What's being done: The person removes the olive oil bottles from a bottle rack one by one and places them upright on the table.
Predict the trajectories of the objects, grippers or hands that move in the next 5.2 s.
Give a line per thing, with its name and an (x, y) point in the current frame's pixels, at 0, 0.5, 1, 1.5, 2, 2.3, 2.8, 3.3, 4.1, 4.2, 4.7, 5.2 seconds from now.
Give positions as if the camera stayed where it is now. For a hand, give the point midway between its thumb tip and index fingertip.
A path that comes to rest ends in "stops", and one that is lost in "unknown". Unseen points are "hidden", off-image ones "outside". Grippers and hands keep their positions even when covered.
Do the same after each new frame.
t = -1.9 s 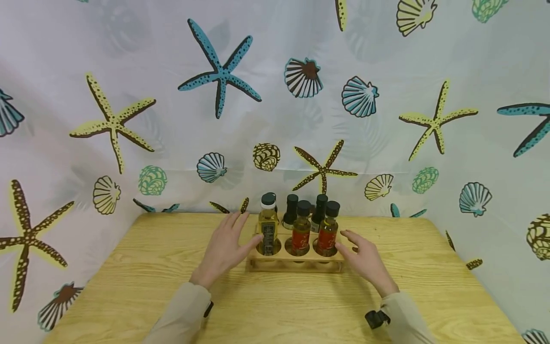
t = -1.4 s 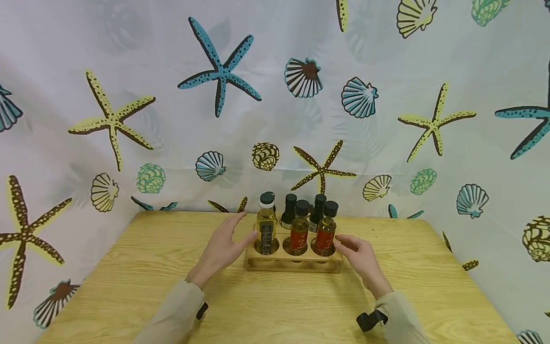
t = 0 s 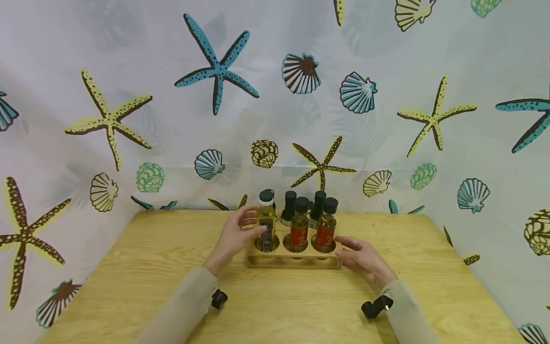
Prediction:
olive oil bottle with black label: (266, 223) (267, 223) (266, 223) (266, 223) (266, 222) (266, 223) (266, 221) (264, 213) (251, 206) (247, 205) (236, 204) (232, 209)
left hand: (250, 212) (252, 211) (252, 211) (251, 212) (254, 213) (253, 211) (253, 209) (249, 200) (238, 193) (235, 193) (225, 192) (223, 196)

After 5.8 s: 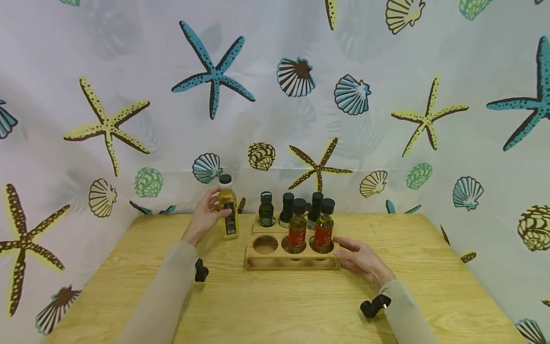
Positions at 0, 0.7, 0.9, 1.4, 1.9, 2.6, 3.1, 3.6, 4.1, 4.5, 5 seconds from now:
left hand: (218, 196) (219, 192) (219, 191) (216, 189) (216, 189) (215, 188) (211, 188) (220, 193) (237, 204) (249, 212) (260, 217)

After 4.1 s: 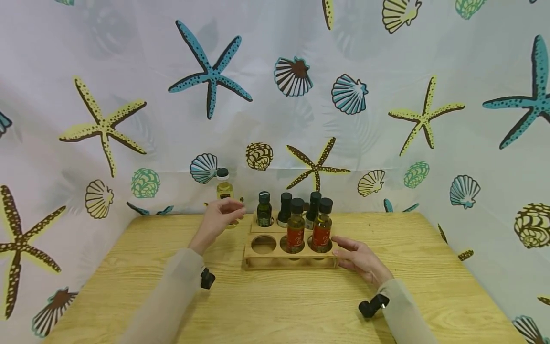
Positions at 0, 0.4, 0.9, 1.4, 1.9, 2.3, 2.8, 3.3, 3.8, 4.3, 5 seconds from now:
olive oil bottle with red label: (296, 226) (296, 226) (296, 226) (296, 226) (295, 227) (295, 226) (295, 227) (296, 227) (292, 222) (280, 216) (257, 214)
left hand: (235, 204) (247, 212) (258, 217) (269, 217) (279, 217) (282, 217) (282, 217) (281, 218) (278, 211) (266, 204) (245, 202)

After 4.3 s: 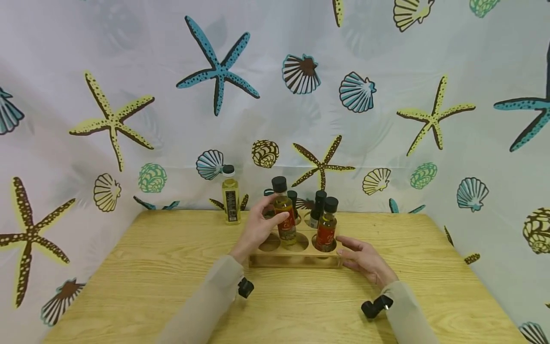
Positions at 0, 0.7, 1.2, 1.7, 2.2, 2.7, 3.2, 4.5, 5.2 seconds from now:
olive oil bottle with red label: (284, 212) (262, 210) (248, 213) (237, 214) (227, 215) (217, 214) (210, 209) (204, 201) (204, 200)
left hand: (271, 200) (249, 197) (240, 197) (229, 198) (221, 201) (212, 202) (206, 197) (198, 190) (197, 188)

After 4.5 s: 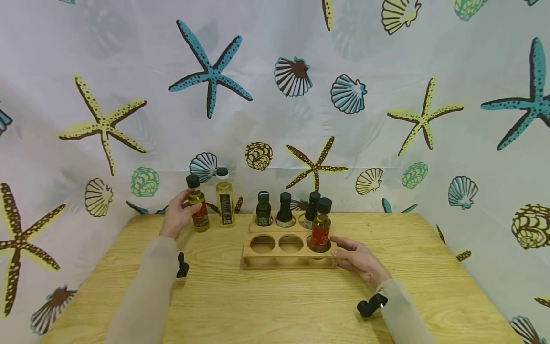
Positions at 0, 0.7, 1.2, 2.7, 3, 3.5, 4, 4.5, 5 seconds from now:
left hand: (192, 193) (190, 191) (189, 192) (209, 198) (218, 198) (234, 198) (249, 201) (258, 201) (272, 205)

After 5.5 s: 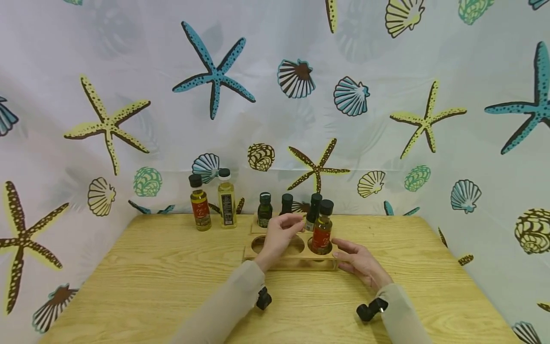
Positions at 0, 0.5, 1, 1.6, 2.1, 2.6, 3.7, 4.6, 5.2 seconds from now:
olive oil bottle with red label: (322, 228) (322, 228) (322, 228) (323, 229) (323, 226) (320, 221) (298, 218) (270, 217) (256, 216)
left hand: (287, 215) (299, 217) (304, 217) (307, 217) (308, 214) (306, 208) (285, 203) (258, 202) (245, 201)

